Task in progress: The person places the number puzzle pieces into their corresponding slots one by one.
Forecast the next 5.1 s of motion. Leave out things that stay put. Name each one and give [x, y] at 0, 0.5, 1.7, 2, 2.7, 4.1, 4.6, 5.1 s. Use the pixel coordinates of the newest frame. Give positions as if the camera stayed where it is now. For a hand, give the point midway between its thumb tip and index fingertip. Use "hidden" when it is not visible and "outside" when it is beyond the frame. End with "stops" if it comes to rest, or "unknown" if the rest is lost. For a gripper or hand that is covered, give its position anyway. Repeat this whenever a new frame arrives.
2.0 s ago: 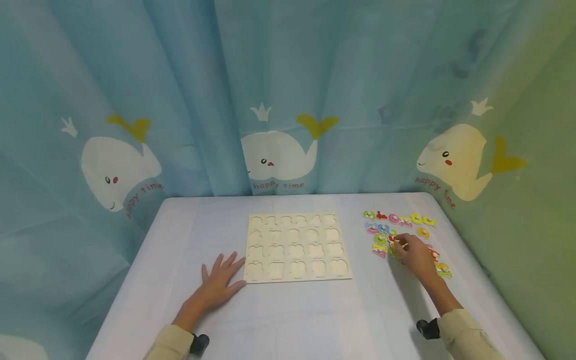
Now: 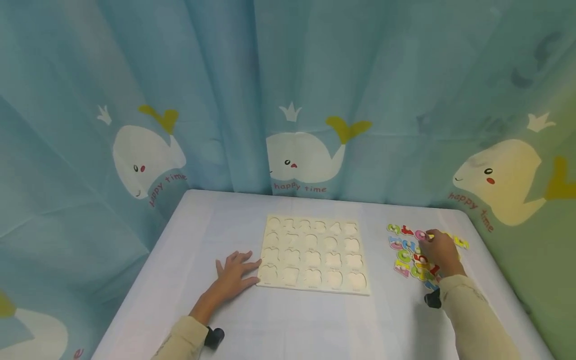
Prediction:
pink number 0 puzzle piece: [420, 235] [420, 235] [404, 228] [393, 227] [361, 221] [329, 224] [319, 224] [307, 224]
right hand: [425, 242] [424, 241] [407, 230] [396, 228] [364, 222] [331, 224] [322, 224] [310, 224]

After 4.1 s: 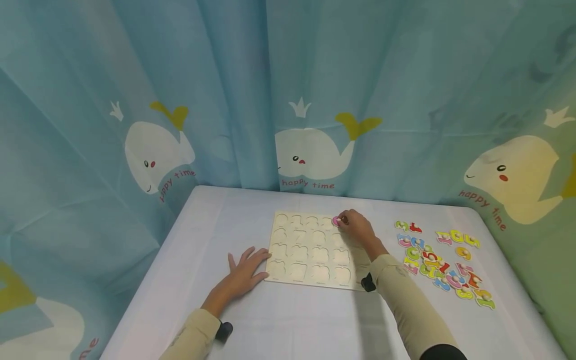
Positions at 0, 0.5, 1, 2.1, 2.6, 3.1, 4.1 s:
pink number 0 puzzle piece: [337, 221] [327, 221] [315, 221] [297, 220] [289, 219] [283, 220] [281, 218]
right hand: [339, 221] [329, 221] [318, 221] [300, 220] [291, 219] [285, 219] [282, 217]

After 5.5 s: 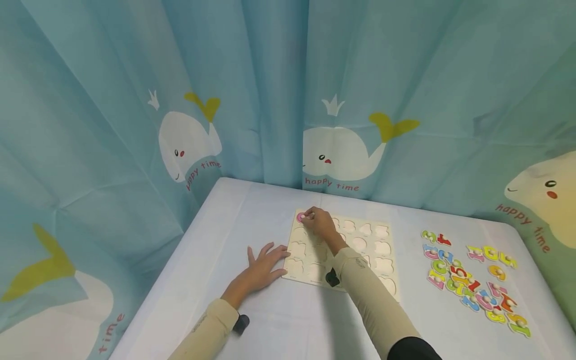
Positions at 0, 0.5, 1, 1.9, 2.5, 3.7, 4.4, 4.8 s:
right hand: [303, 218] [319, 216] [334, 216] [364, 216] [380, 223] [409, 232] [437, 245] [453, 257]

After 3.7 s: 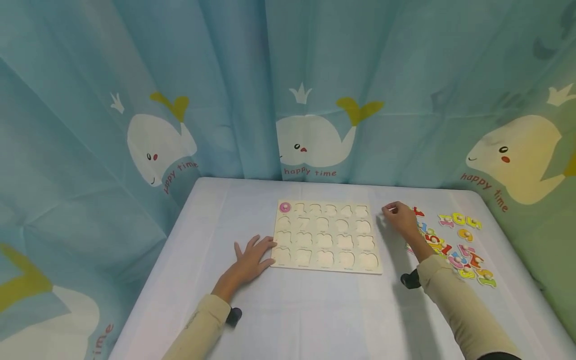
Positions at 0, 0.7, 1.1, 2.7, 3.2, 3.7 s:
orange-red number 1 puzzle piece: [476, 261] [476, 261] [476, 261] hidden [472, 259] [463, 254]
right hand: [386, 211] [412, 219] [426, 229] unknown

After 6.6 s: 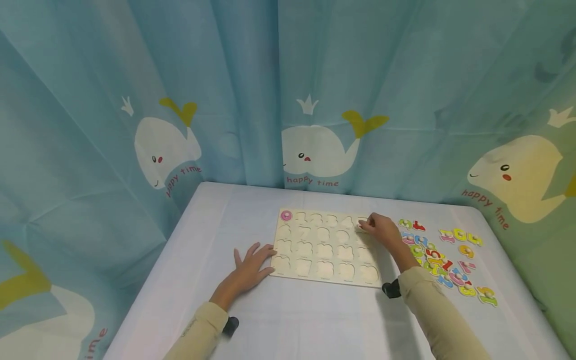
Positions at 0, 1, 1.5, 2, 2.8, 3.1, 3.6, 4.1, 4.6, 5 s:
orange-red number 1 puzzle piece: [363, 224] [333, 219] [322, 221] [310, 219] [302, 218] stops
right hand: [366, 226] [335, 221] [325, 222] [313, 221] [304, 219] [302, 218] [301, 219] [302, 222] [323, 219] [341, 216]

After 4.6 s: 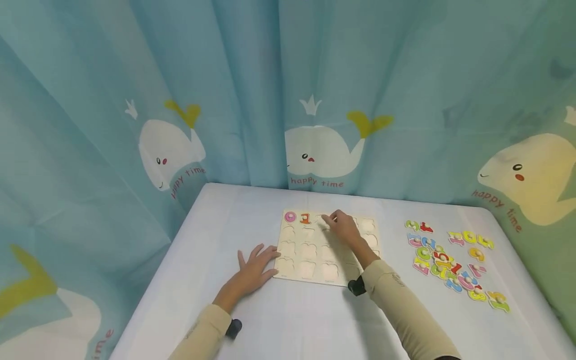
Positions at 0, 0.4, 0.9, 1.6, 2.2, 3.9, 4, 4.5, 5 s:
right hand: [327, 220] [345, 217] [356, 219] [385, 220] [400, 222] [450, 242] [445, 242] [428, 240] [427, 239]

